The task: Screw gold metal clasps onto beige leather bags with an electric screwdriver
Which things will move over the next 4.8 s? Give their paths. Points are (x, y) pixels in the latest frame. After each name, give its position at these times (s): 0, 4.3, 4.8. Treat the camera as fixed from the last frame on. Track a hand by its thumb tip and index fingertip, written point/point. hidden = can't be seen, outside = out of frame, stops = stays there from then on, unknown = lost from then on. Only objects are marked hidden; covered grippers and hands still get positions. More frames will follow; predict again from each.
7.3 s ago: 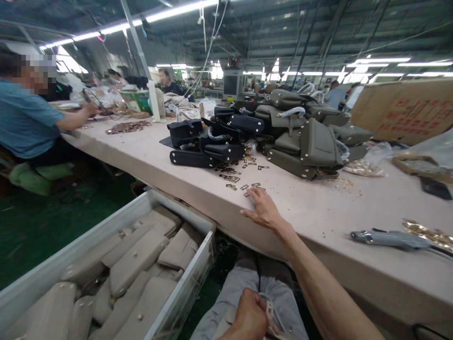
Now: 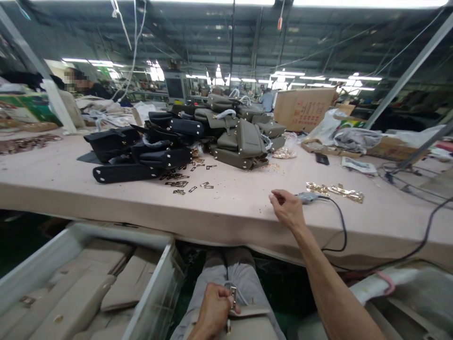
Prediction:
grey electric screwdriver: (304, 197) (267, 175) (267, 175)
right hand: (270, 195)/(270, 193) (260, 166)/(265, 168) (261, 167)/(265, 169)

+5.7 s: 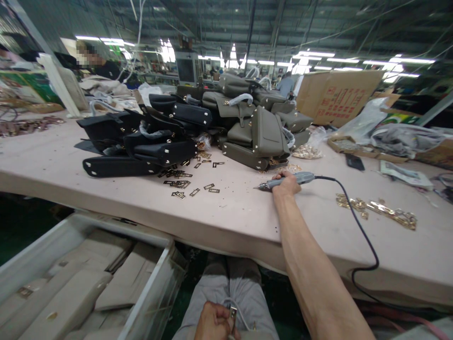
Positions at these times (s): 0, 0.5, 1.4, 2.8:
beige leather bag: (251, 336) outside outside hidden
grey electric screwdriver: (287, 180) (287, 210) (283, 336) (264, 334)
gold metal clasp plate: (233, 315) (233, 321) (233, 337) hidden
left hand: (239, 325)/(234, 331) (237, 324)/(236, 332) outside unknown

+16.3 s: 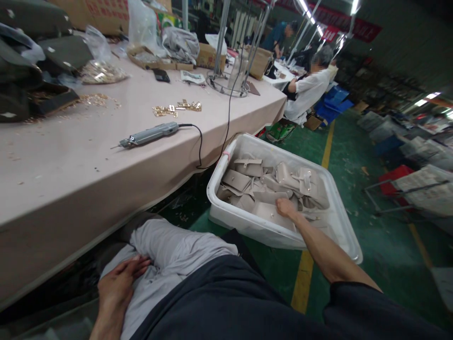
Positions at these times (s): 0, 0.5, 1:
beige leather bag: hidden (269, 194) (183, 275)
left hand: (143, 257)/(140, 258) (157, 237)/(160, 239) (133, 279)/(129, 264)

